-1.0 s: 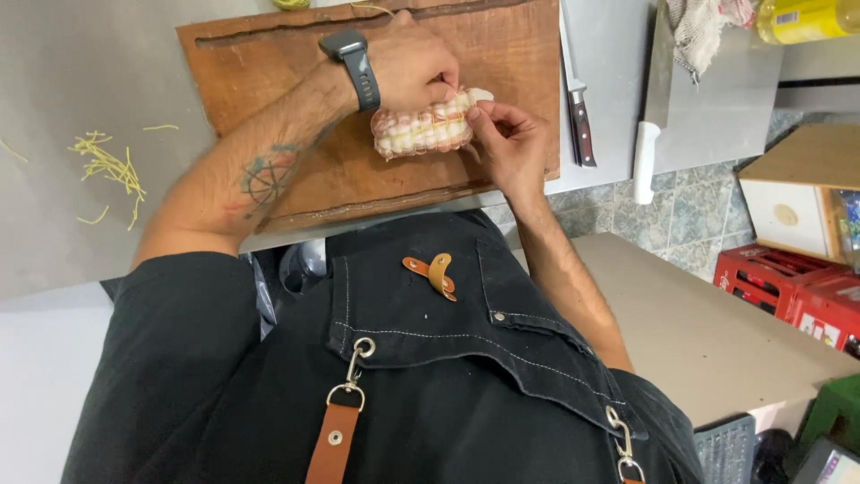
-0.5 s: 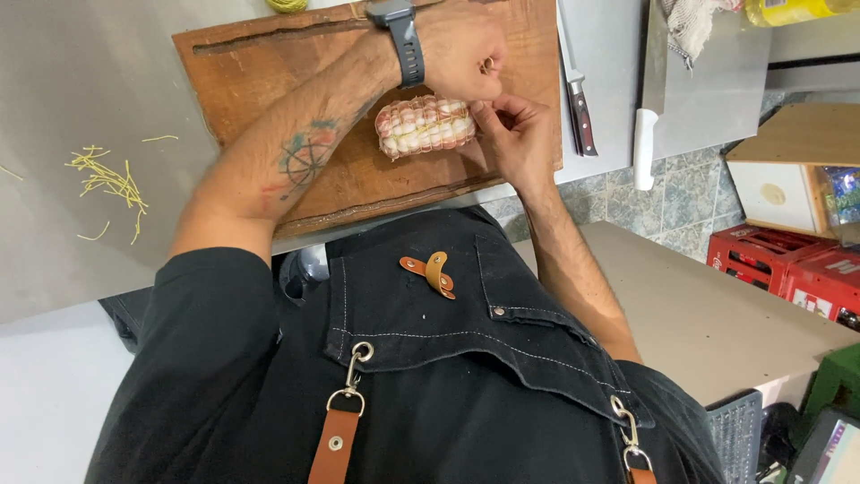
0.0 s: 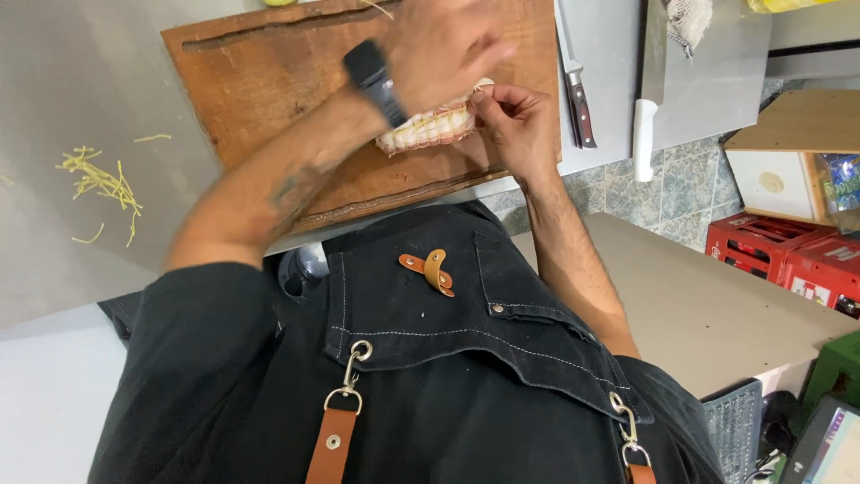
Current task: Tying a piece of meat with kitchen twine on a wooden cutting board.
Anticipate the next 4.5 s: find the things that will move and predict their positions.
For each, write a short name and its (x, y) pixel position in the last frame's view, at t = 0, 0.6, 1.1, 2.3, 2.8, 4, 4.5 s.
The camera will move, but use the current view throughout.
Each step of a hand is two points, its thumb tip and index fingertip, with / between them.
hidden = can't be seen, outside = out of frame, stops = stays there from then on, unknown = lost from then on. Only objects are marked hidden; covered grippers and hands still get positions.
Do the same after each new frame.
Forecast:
tied meat roll: (430, 122) (440, 122) (437, 121) (436, 117) (471, 116) (438, 123) (438, 123)
strand of yellow kitchen twine: (382, 11) (400, 21) (409, 18) (454, 27) (424, 38) (420, 31) (410, 32)
large white-handled knife: (649, 83) (649, 83) (649, 83) (649, 83) (649, 83) (530, 151) (499, 145)
left hand: (514, 48)/(482, 53) (465, 89)/(455, 98) (479, 99)/(473, 85) (466, 64)/(456, 83) (495, 118)/(509, 99) (471, 87)/(450, 94) (456, 91)/(458, 94)
right hand: (475, 93)/(469, 98) (479, 93)/(473, 101) (481, 95)/(471, 93) (480, 112)/(481, 115) (591, 120)/(598, 95) (562, 177)/(559, 124) (529, 171)/(527, 120)

